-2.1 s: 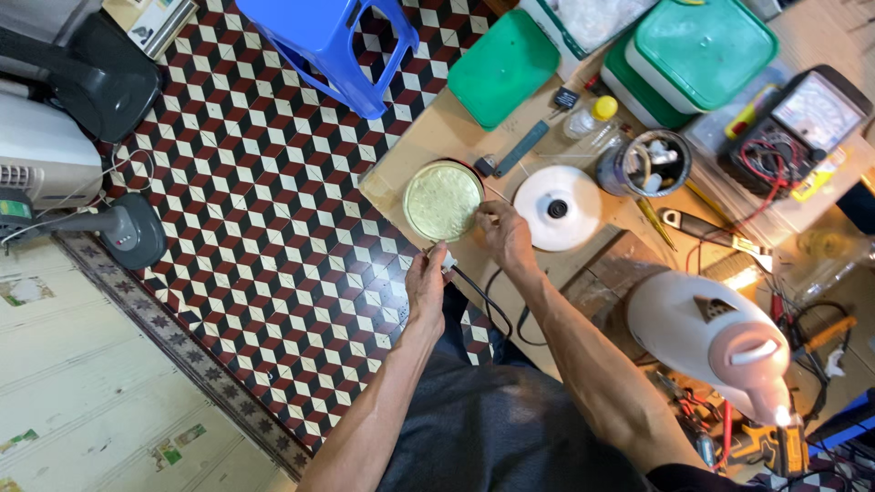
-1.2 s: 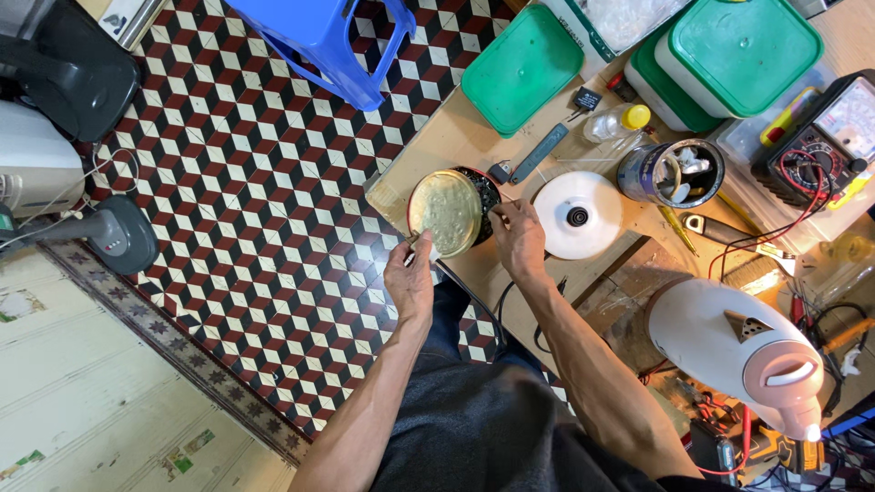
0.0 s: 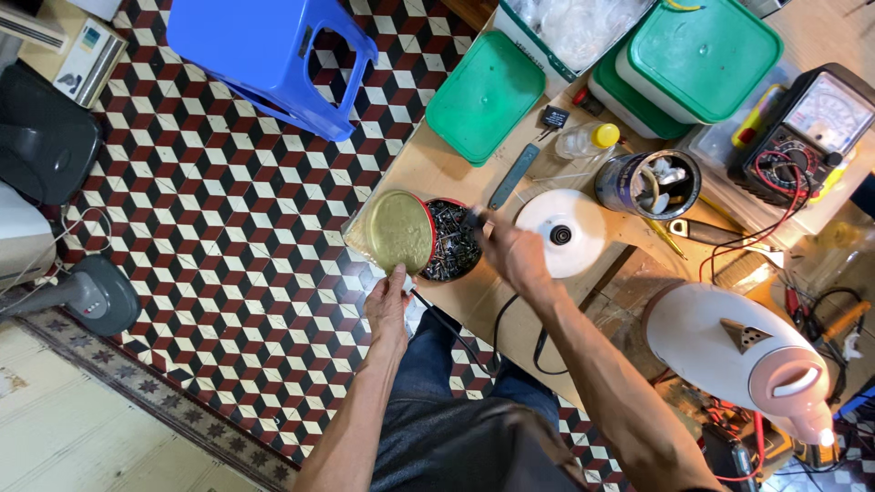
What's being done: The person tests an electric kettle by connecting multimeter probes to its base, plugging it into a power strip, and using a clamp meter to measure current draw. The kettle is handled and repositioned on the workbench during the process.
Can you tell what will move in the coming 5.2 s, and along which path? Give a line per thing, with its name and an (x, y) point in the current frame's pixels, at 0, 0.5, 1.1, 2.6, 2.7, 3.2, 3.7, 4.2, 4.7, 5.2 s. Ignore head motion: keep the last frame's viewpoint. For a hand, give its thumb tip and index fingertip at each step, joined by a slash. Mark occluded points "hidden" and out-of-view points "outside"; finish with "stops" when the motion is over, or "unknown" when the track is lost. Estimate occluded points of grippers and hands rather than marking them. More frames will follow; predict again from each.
round gold tin lid: (399, 232) (442, 241) (440, 261) stops
white plug on black cord: (405, 284) (403, 284) (437, 286) (620, 409) (624, 412) (623, 423) (636, 441) (593, 438) (591, 431) (600, 437)
red multimeter probe: hidden hidden hidden (655, 451) (650, 449) (635, 440) (660, 458) (617, 452) (616, 456) (634, 467)
black multimeter probe: (540, 342) (540, 342) (507, 317) outside outside outside outside outside outside outside
left hand: (400, 266)/(408, 272) (410, 272)/(410, 273) (444, 276)/(445, 261) (641, 422)/(636, 402) (644, 427)/(639, 405) (654, 436)/(645, 420) (663, 453)/(648, 434) (621, 449)/(604, 432) (618, 442)/(609, 428) (621, 448)/(613, 429)
right hand: (483, 236)/(487, 216) (484, 255)/(488, 248) (489, 322)/(506, 311) (648, 476)/(653, 445) (641, 467)/(648, 438) (629, 462)/(632, 428) (678, 481)/(663, 443) (618, 473)/(621, 449) (616, 473)/(620, 456) (642, 473)/(627, 442)

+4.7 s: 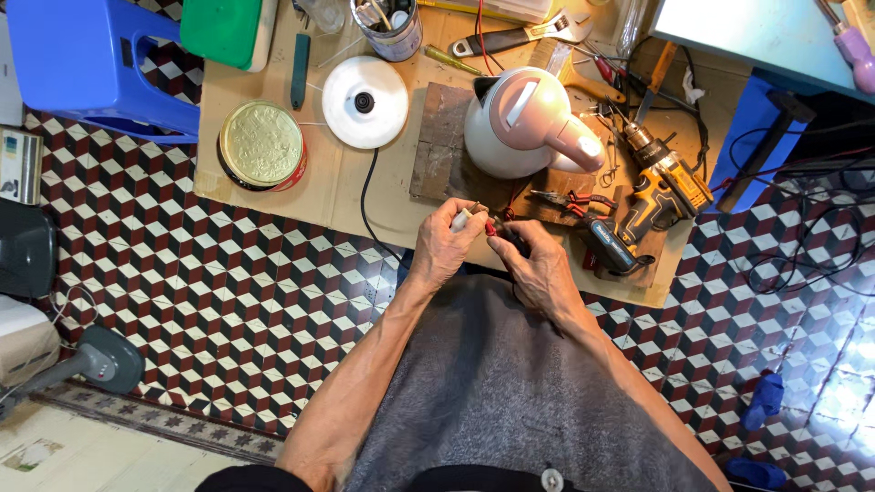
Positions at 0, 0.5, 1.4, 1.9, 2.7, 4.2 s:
white plug on black cord: (461, 219) (476, 223) (455, 221) (373, 164) (385, 152) (385, 142)
red multimeter probe: (492, 228) (502, 223) (479, 223) (409, 179) (412, 170) (412, 160)
black multimeter probe: (513, 238) (511, 221) (497, 237) (476, 204) (433, 128) (429, 118)
left hand: (483, 212)/(481, 212) (496, 221)/(487, 211) (473, 215)/(463, 214) (384, 153)/(382, 159) (395, 146)/(391, 151) (397, 136)/(392, 139)
right hand: (494, 241)/(502, 230) (502, 220)/(492, 208) (489, 209)/(477, 207) (451, 168)/(444, 166) (425, 127)/(424, 124) (413, 117)/(414, 118)

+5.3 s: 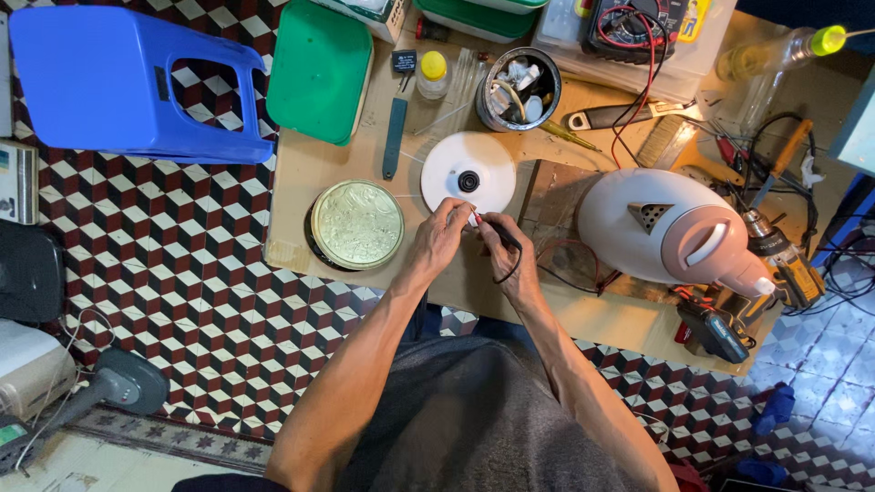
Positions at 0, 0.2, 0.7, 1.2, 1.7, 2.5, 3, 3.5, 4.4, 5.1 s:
white plug on black cord: (468, 217) (465, 220) (449, 211) (433, 213) (439, 217) (437, 222) (439, 223) (441, 226) (439, 226) (433, 216)
red multimeter probe: (479, 221) (476, 220) (471, 221) (464, 228) (468, 225) (455, 222) stops
black multimeter probe: (502, 234) (498, 233) (506, 225) (504, 206) (514, 207) (484, 223) (480, 226) (482, 225) (486, 221) (507, 228)
left hand: (465, 212)/(467, 207) (464, 218)/(473, 209) (452, 199)/(455, 209) (436, 203)/(438, 212) (438, 199)/(446, 208) (438, 205)/(441, 213) (438, 204)/(441, 209) (439, 208)/(441, 215) (440, 208)/(444, 213) (434, 203)/(437, 206)
right hand: (485, 228)/(481, 221) (481, 226)/(477, 221) (491, 216)/(492, 204) (495, 202)/(493, 194) (507, 202)/(502, 196) (473, 215)/(483, 200) (470, 216)/(480, 202) (473, 217)/(482, 200) (486, 207)/(494, 187) (498, 221)/(506, 203)

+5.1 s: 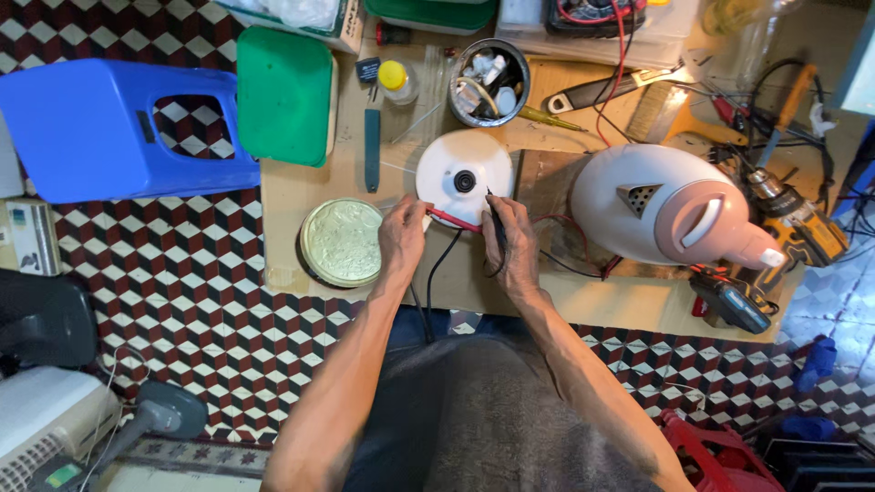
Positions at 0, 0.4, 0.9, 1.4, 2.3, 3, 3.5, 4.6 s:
black multimeter probe: (496, 221) (512, 214) (506, 201) (513, 216) (496, 221) (480, 229) (481, 225) (481, 221)
left hand: (421, 206)/(427, 207) (415, 198)/(424, 204) (410, 189)/(425, 196) (406, 193)/(419, 198) (412, 197)/(424, 199) stops
right hand: (485, 216)/(491, 196) (501, 208)/(513, 186) (494, 201)/(498, 180) (508, 213)/(501, 199) (487, 218)/(481, 208) (470, 227)/(473, 204) (472, 224)/(474, 201) (469, 218)/(471, 200)

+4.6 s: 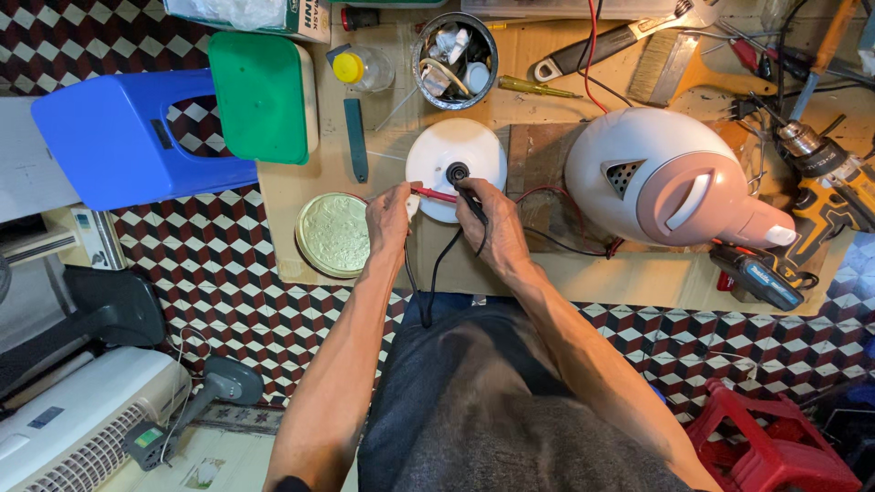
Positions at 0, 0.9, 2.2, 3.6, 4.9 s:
round white kettle base: (457, 169) (457, 169) (456, 159) (744, 34) (757, 7)
white plug on black cord: (413, 204) (414, 204) (410, 175) (694, 14) (700, 5)
red multimeter probe: (437, 194) (440, 195) (452, 182) (737, 53) (744, 39)
black multimeter probe: (473, 205) (473, 207) (550, 255) outside (861, 79)
left hand: (404, 186)/(420, 186) (405, 185)/(421, 187) (401, 154)/(416, 149) outside outside
right hand: (459, 203)/(460, 183) (463, 206)/(463, 185) (529, 255)/(535, 234) (874, 71)/outside (861, 64)/(850, 44)

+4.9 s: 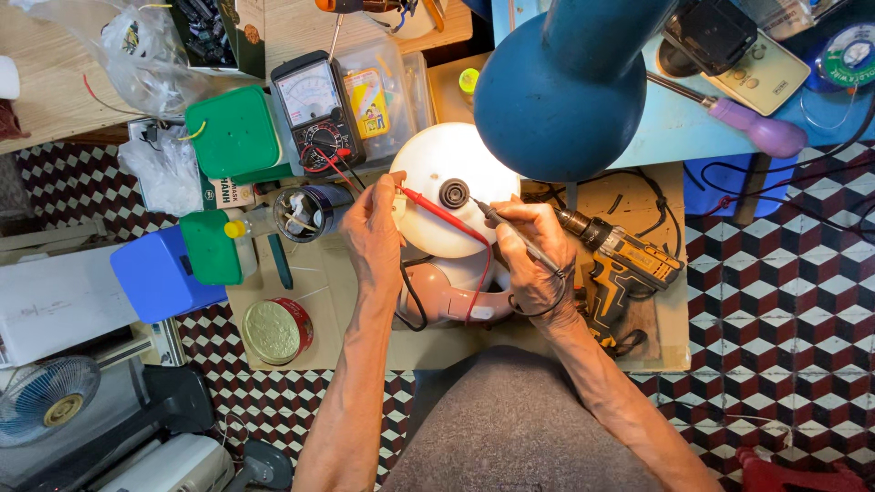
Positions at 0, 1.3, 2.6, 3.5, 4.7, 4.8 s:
round white kettle base: (454, 193) (452, 192) (448, 193) (445, 194) (420, 199) (392, 204)
white plug on black cord: (398, 204) (399, 209) (396, 209) (393, 207) (370, 228) (346, 240)
red multimeter probe: (444, 215) (443, 216) (439, 217) (436, 218) (421, 236) (444, 244)
black multimeter probe: (517, 235) (505, 222) (505, 221) (498, 219) (474, 277) (491, 288)
left hand: (383, 178)/(405, 178) (380, 182)/(402, 178) (378, 184)/(400, 182) (380, 191)/(397, 186) (350, 204)/(373, 194) (319, 219)/(345, 205)
right hand: (506, 228)/(504, 213) (484, 213)/(487, 208) (485, 210)/(490, 203) (484, 213)/(485, 202) (454, 269)/(453, 256) (468, 280)/(471, 268)

